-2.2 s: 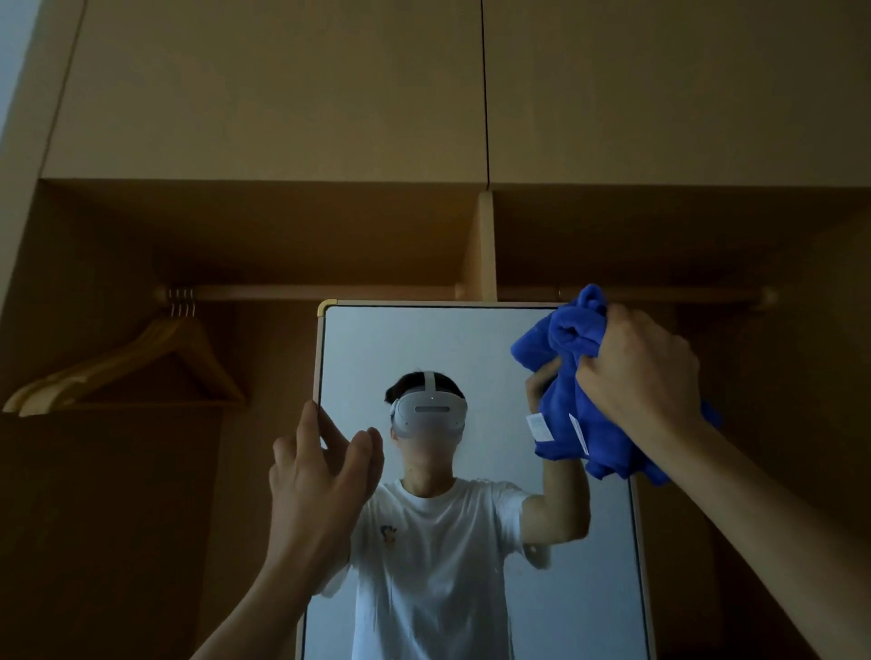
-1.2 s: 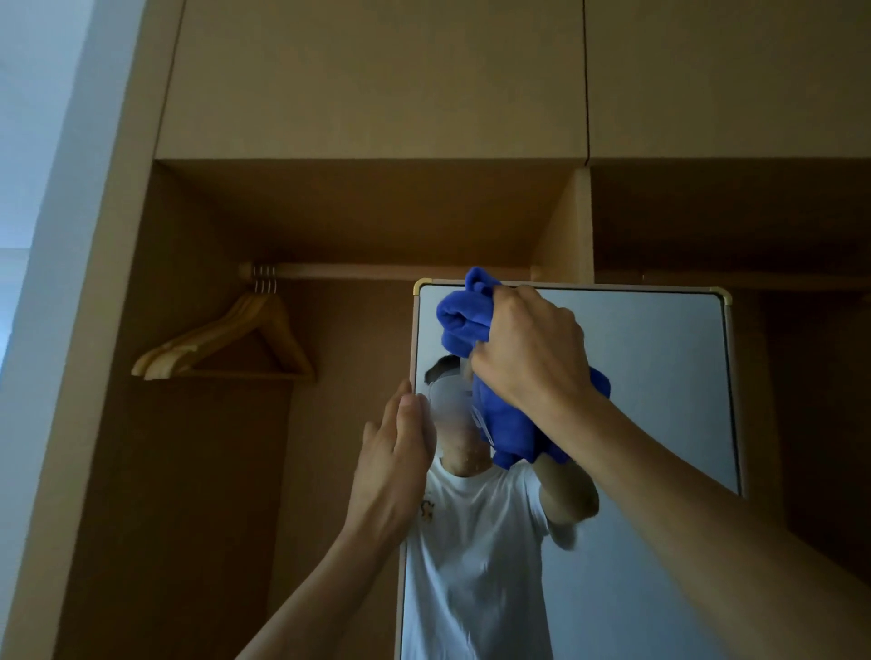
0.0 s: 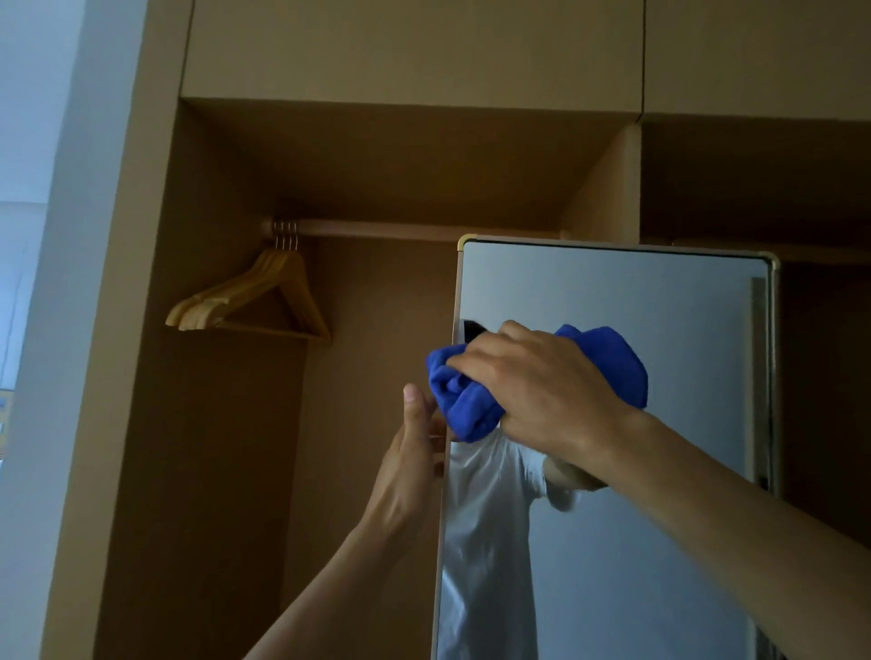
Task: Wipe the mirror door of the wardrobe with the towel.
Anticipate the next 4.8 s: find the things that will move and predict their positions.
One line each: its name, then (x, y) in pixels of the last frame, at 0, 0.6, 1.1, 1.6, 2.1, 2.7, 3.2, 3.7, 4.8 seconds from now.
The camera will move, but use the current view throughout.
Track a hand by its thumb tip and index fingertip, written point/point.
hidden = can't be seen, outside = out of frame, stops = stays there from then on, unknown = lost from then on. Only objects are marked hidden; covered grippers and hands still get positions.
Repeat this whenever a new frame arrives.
blue towel: (531, 381) (561, 407) (578, 483) (618, 389) (629, 477) (681, 401) (717, 423) (736, 452) (780, 489)
left hand: (411, 384)/(468, 386) (427, 408)/(475, 422) (447, 430)/(471, 440) (466, 425)/(451, 436) (486, 441)/(467, 433) (509, 439)/(448, 410) (516, 452)/(447, 424) (521, 465)/(450, 431) (508, 477)/(450, 438)
right hand: (484, 391)/(462, 377) (515, 406)/(492, 381) (525, 495)/(503, 475) (574, 378)/(557, 356) (579, 490)/(561, 473) (640, 406)/(611, 401) (660, 412)/(634, 392) (674, 456)/(646, 450) (735, 503)/(707, 463)

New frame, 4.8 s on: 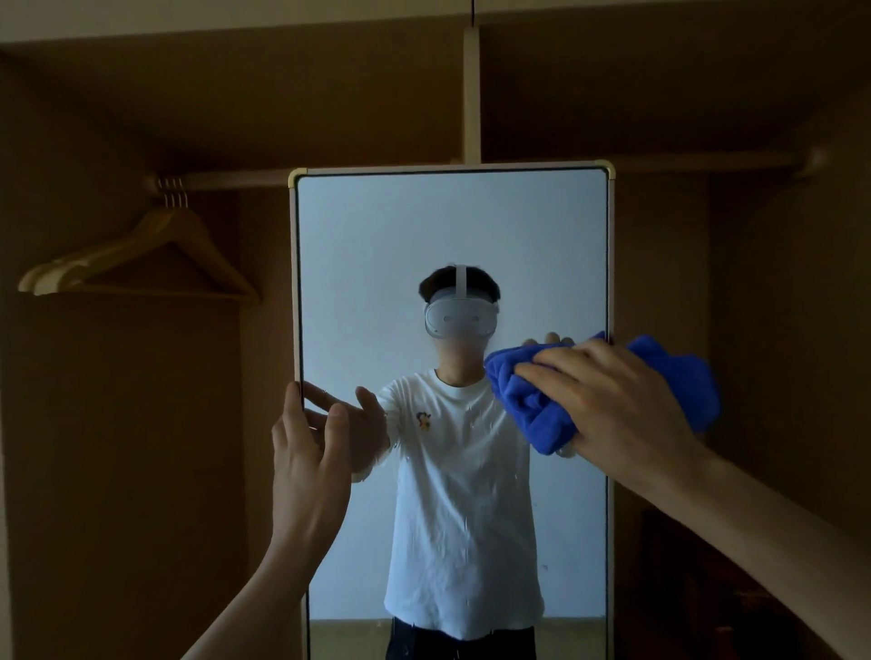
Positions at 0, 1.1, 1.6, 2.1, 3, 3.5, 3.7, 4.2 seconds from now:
blue towel: (599, 395) (606, 338) (574, 342) (477, 349) (365, 407) (376, 471) (375, 435) (390, 498)
left hand: (336, 406)/(298, 376) (344, 399)/(298, 378) (336, 397)/(296, 371) (289, 395)/(290, 365) (233, 400)/(299, 391) (240, 405)/(306, 416) (247, 414)/(311, 417) (275, 430)/(315, 437)
right hand: (564, 412)/(536, 378) (595, 313)/(592, 272) (579, 316)/(591, 288) (461, 311)/(485, 297) (322, 394)/(301, 385) (334, 496)/(307, 478) (331, 427)/(318, 420) (334, 511)/(324, 487)

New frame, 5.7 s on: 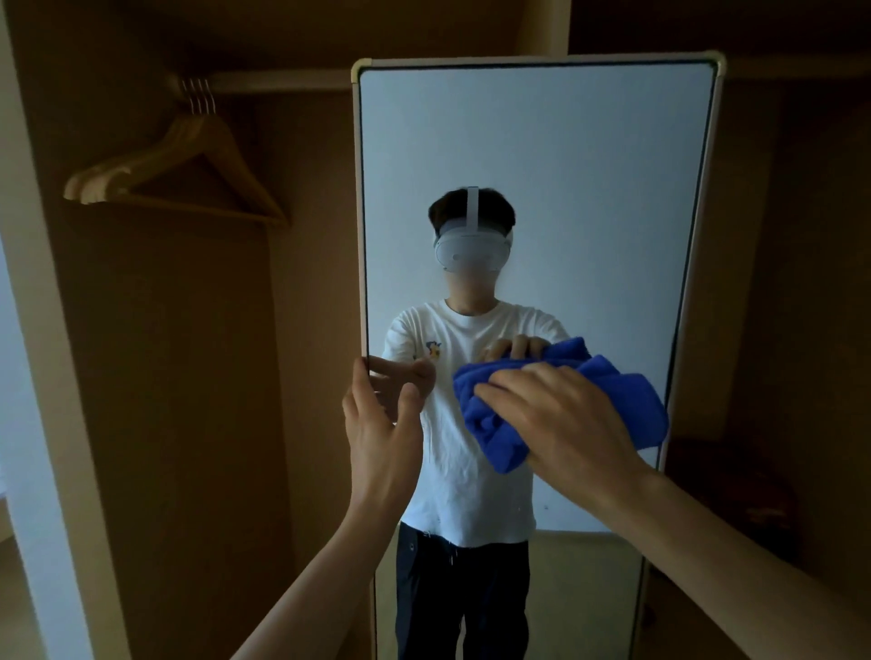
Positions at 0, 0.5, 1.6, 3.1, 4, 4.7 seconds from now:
blue towel: (561, 408) (616, 349) (684, 356) (561, 379) (445, 420) (445, 509)
left hand: (406, 384)/(360, 353) (413, 373)/(359, 344) (416, 393)/(360, 361) (354, 389)/(357, 371) (318, 412)/(368, 397) (335, 458)/(371, 444)
right hand: (510, 417)/(491, 402) (574, 346)/(544, 313) (640, 347)/(608, 323) (573, 361)/(583, 338) (418, 436)/(387, 403) (402, 536)/(387, 496)

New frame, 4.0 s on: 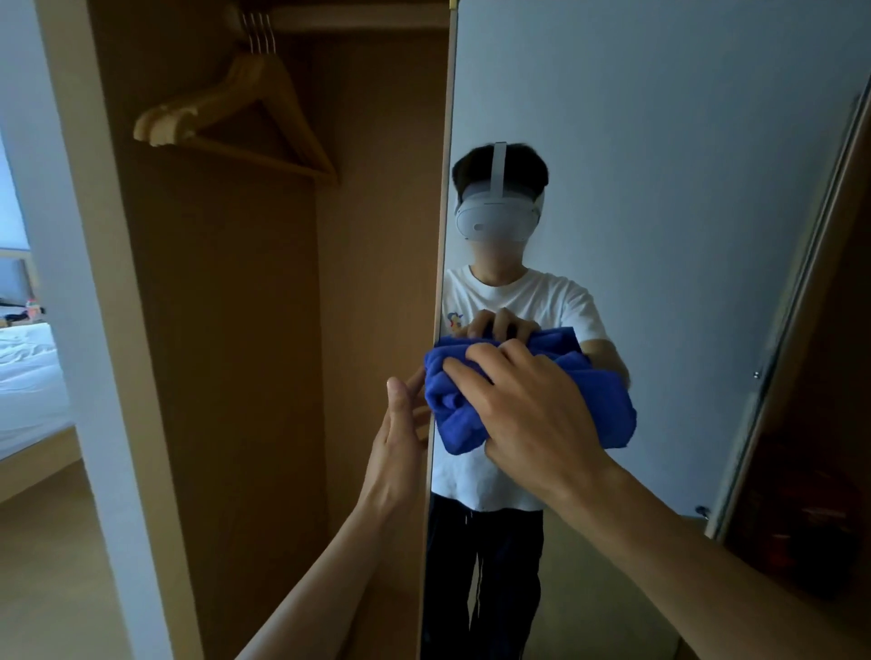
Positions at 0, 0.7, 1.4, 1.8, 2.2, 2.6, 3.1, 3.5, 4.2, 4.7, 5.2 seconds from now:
blue towel: (529, 395) (515, 484) (518, 510) (557, 457) (576, 495) (625, 452) (638, 500) (688, 439) (719, 449) (718, 504) (776, 475)
left hand: (395, 376)/(440, 365) (406, 424)/(437, 412) (410, 433)/(442, 422) (432, 443)/(445, 418) (454, 452)/(447, 422) (458, 454)/(429, 427) (465, 455)/(425, 429) (463, 459)/(427, 430) (469, 459)/(427, 431) stops
right hand: (501, 410)/(465, 373) (470, 507)/(454, 466) (469, 544)/(460, 500) (511, 453)/(497, 422) (529, 509)/(513, 469) (574, 449)/(552, 421) (588, 512)/(567, 476) (631, 434)/(614, 400) (670, 449)/(638, 427) (669, 513)/(640, 483) (734, 476)/(691, 433)

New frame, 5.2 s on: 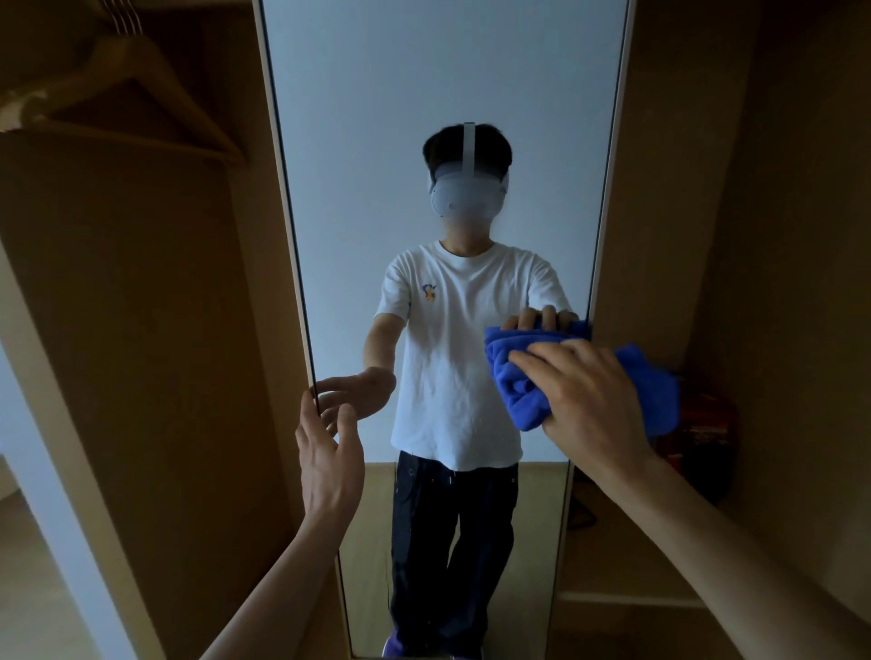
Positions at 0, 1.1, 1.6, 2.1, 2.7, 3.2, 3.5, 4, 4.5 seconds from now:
blue towel: (581, 384) (556, 397) (508, 385) (395, 392) (379, 424) (383, 493) (381, 467) (398, 500) (428, 452)
left hand: (341, 407)/(306, 386) (328, 389)/(303, 368) (306, 383)/(302, 358) (288, 381)/(307, 358) (269, 391)/(311, 380) (295, 448)/(334, 457) (293, 450)/(335, 455) (304, 456)/(324, 468) (324, 463)/(328, 456)
right hand: (547, 388)/(522, 358) (562, 400)/(571, 353) (512, 375)/(529, 352) (391, 402)/(399, 348) (348, 446)/(326, 403) (346, 520)/(335, 481) (340, 476)/(332, 445) (360, 535)/(347, 496) (390, 461)/(378, 432)

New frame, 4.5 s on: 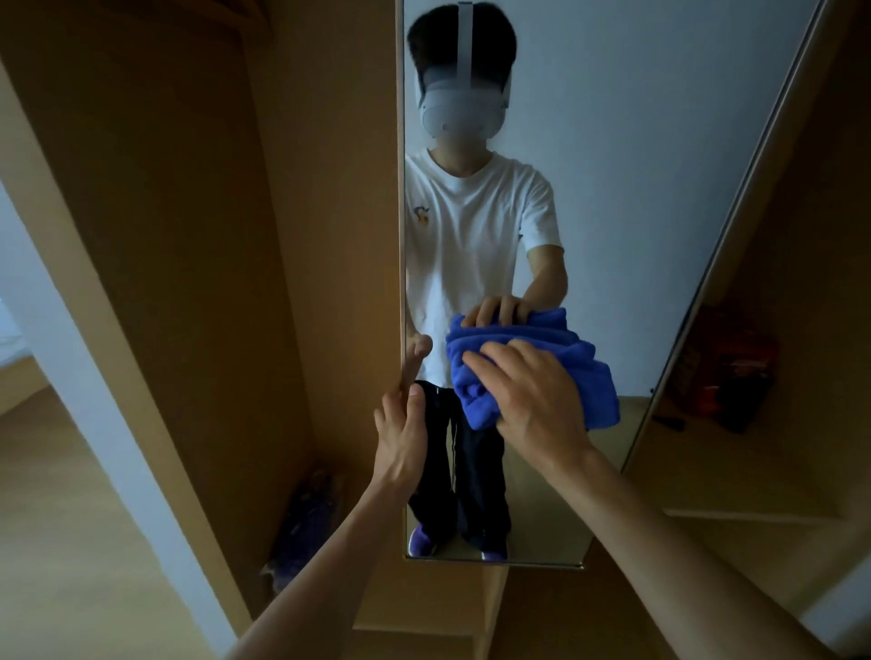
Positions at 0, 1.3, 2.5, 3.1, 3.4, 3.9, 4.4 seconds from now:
blue towel: (531, 376) (595, 384) (641, 389) (706, 346) (688, 398) (715, 359) (651, 409)
left hand: (412, 384)/(405, 377) (446, 387)/(395, 377) (448, 395)/(396, 381) (594, 391)/(570, 341) (629, 429)/(615, 367) (642, 391)/(629, 319) (589, 437)/(586, 373)
right hand: (488, 383)/(475, 354) (550, 395)/(535, 367) (600, 405)/(581, 372) (657, 345)/(637, 313) (640, 403)/(625, 377) (655, 362)/(654, 325) (644, 423)/(643, 373)

